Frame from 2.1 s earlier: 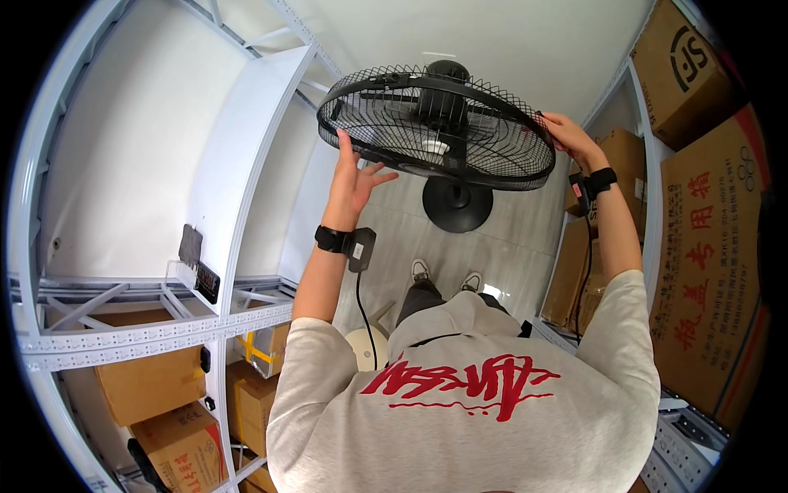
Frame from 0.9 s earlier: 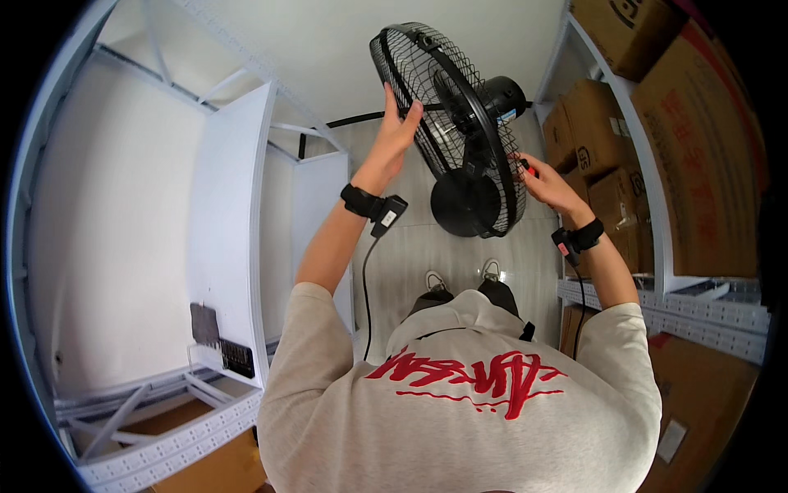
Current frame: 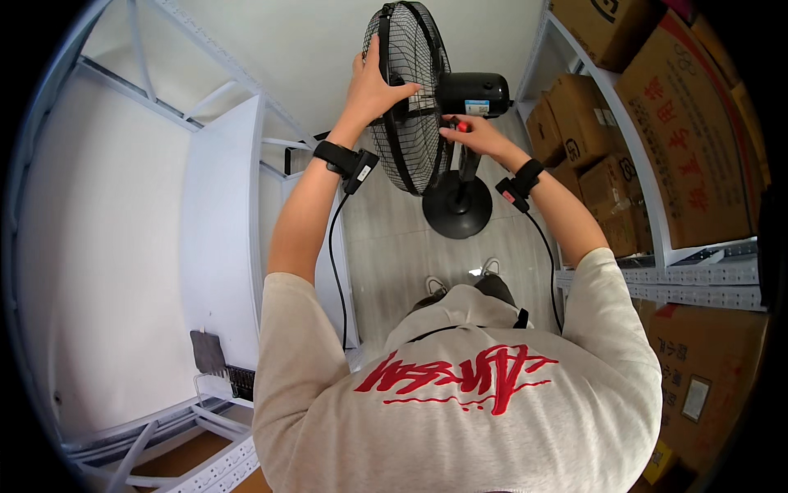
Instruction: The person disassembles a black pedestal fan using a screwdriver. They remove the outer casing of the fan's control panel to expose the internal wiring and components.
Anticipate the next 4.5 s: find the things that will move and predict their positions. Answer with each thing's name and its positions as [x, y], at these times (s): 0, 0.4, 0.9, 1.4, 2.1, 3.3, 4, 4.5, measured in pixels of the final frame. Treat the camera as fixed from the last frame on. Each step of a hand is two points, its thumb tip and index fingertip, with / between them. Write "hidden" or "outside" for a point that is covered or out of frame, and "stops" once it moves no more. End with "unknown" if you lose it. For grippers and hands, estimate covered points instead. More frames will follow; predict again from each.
black pedestal fan: [446, 108] [449, 107] [446, 116] [448, 124] [459, 126] [444, 104] [446, 106] [432, 126]
red and black screwdriver: [459, 124] [520, 86] [509, 88] [522, 104] [530, 114] [491, 100] [493, 109] [480, 130]
left hand: [416, 90]/[373, 36] [428, 96]/[380, 41] [432, 103]/[377, 49] [427, 106]/[388, 51] [419, 127]/[368, 78] [377, 93]/[334, 69] [380, 92]/[336, 67] [361, 111]/[320, 80]
right hand: [442, 131]/[446, 123] [503, 96]/[508, 72] [493, 105]/[489, 77] [502, 119]/[506, 90] [506, 124]/[522, 96] [467, 116]/[490, 87] [469, 120]/[491, 91] [452, 145]/[485, 111]

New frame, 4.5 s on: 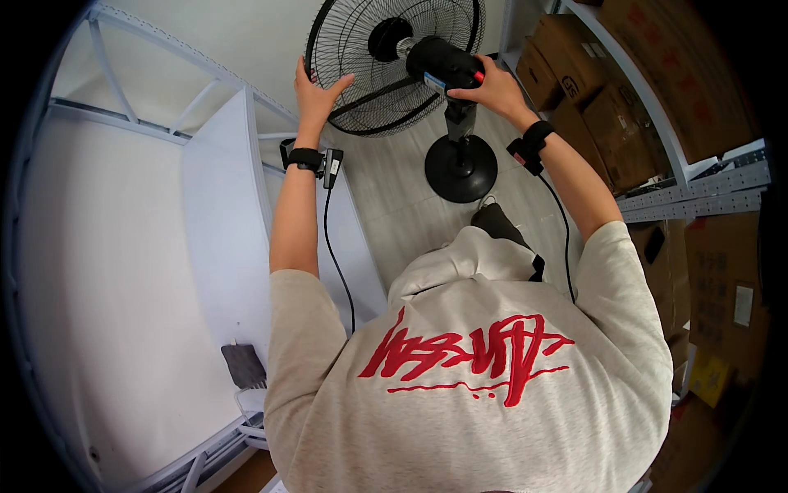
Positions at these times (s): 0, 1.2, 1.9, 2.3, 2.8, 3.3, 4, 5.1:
black pedestal fan: [428, 79] [444, 69] [442, 67] [441, 69] [436, 58] [434, 58] [436, 56] [431, 61]
red and black screwdriver: [478, 75] [487, 67] [489, 66] [502, 62] [488, 61] [483, 63] [485, 63] [511, 72]
left hand: [352, 78]/[301, 57] [359, 64]/[308, 46] [361, 65]/[307, 47] [369, 61]/[311, 42] [356, 59]/[303, 43] [346, 67]/[297, 53] [351, 64]/[298, 51] [466, 106]/[444, 88]
right hand: [454, 94]/[478, 57] [465, 82]/[485, 46] [467, 78]/[484, 42] [476, 72]/[490, 42] [464, 73]/[480, 40] [459, 74]/[475, 39] [462, 73]/[477, 39] [489, 66]/[502, 52]

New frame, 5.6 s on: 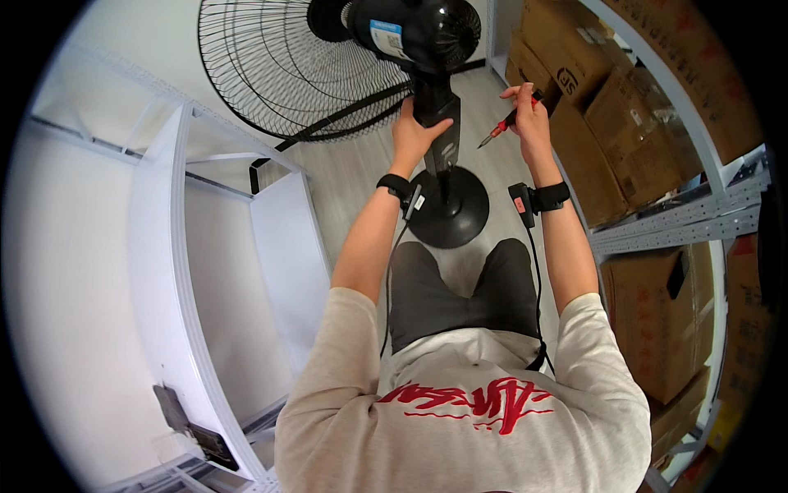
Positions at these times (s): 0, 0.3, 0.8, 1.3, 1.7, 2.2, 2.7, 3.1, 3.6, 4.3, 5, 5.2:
red and black screwdriver: [507, 122] [497, 117] [484, 121] [476, 126] [475, 128] [472, 131] stops
left hand: [452, 121]/[420, 96] [456, 123]/[422, 97] [445, 101]/[427, 89] [449, 105]/[427, 91] stops
right hand: [525, 82]/[504, 101] [507, 97]/[490, 110] [491, 120]/[481, 113] [481, 133]/[482, 124] [487, 128]/[479, 126] [479, 141]/[477, 126] [477, 145]/[475, 130] [484, 133]/[477, 130] [476, 147]/[476, 135] [473, 140]/[473, 142] [475, 140]/[481, 130] [478, 143]/[482, 137]

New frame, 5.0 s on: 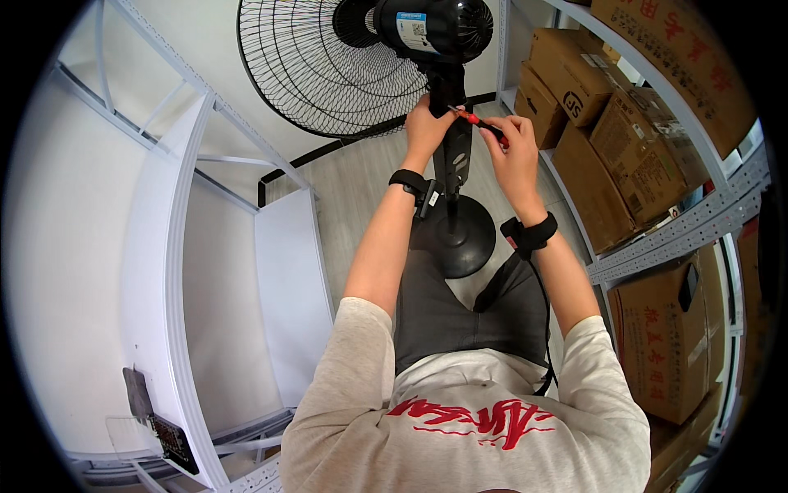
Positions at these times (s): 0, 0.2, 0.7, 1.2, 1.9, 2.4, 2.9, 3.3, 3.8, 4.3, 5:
left hand: [460, 109]/[440, 100] [462, 108]/[439, 99] [462, 108]/[439, 101] [461, 109]/[439, 102] [461, 109]/[438, 103] [460, 109]/[439, 102] [461, 109]/[440, 101] [461, 107]/[439, 98] [455, 115]/[427, 92] stops
right hand: [486, 128]/[492, 120] [489, 137]/[492, 133] [489, 130]/[496, 124] [490, 131]/[496, 120] [488, 134]/[496, 124] [487, 129]/[496, 130] [489, 130]/[497, 121] [485, 127]/[488, 127] [491, 138]/[493, 136] [487, 131]/[488, 130] [482, 133]/[487, 123]

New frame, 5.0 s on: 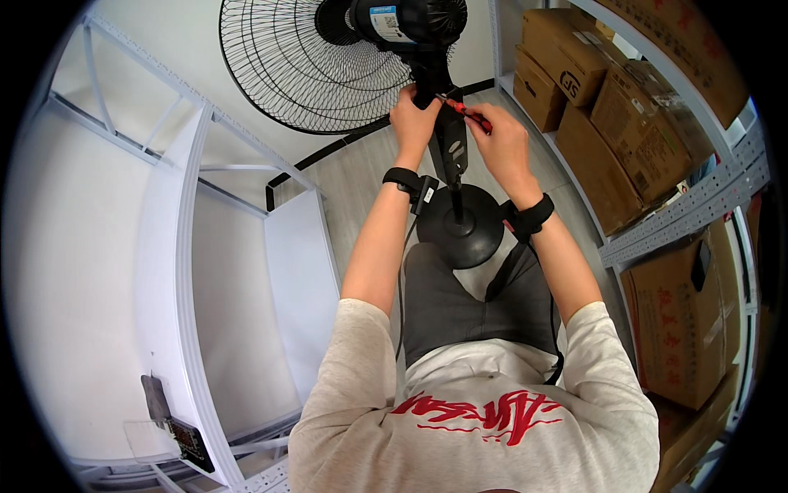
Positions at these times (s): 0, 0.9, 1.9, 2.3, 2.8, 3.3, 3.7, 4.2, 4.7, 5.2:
red and black screwdriver: [467, 112] [470, 110] [500, 104] [486, 99] stops
left hand: [439, 97]/[416, 86] [438, 100]/[417, 87] [409, 97]/[410, 94] [405, 104]/[410, 95] [449, 98]/[425, 87] stops
right hand: [471, 118]/[475, 108] [477, 121]/[481, 110] [510, 112]/[515, 106] [494, 104]/[500, 100] [486, 106]/[491, 105] [485, 102]/[491, 112] [487, 98]/[489, 114] [482, 104]/[486, 93] [479, 101]/[490, 104] [480, 104]/[490, 107]

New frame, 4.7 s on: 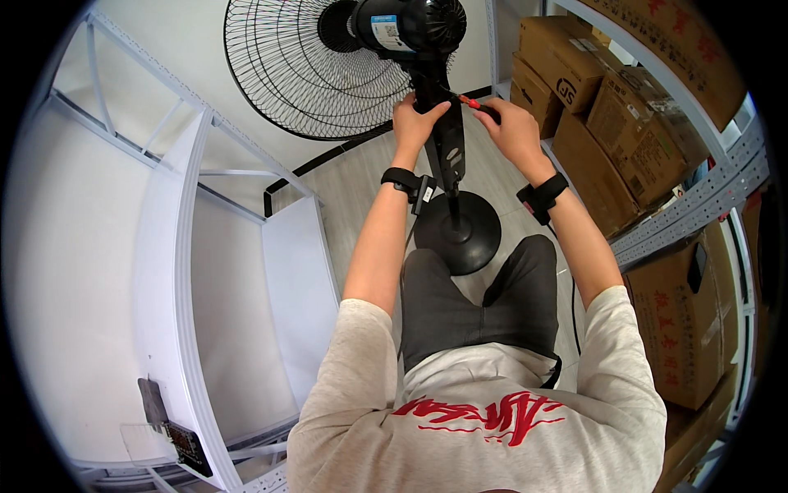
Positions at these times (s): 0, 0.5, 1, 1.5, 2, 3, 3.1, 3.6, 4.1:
red and black screwdriver: [477, 105] [480, 108] [474, 107] [479, 111] [480, 108] [486, 109] [489, 108] [492, 111] [485, 117]
right hand: [477, 108]/[488, 110] [478, 110]/[488, 114] [479, 109]/[487, 121] [480, 110]/[487, 124] [481, 111]/[492, 113] [492, 107]/[495, 109] [500, 103]/[500, 106] [502, 104]/[499, 111] [490, 114]/[491, 127]

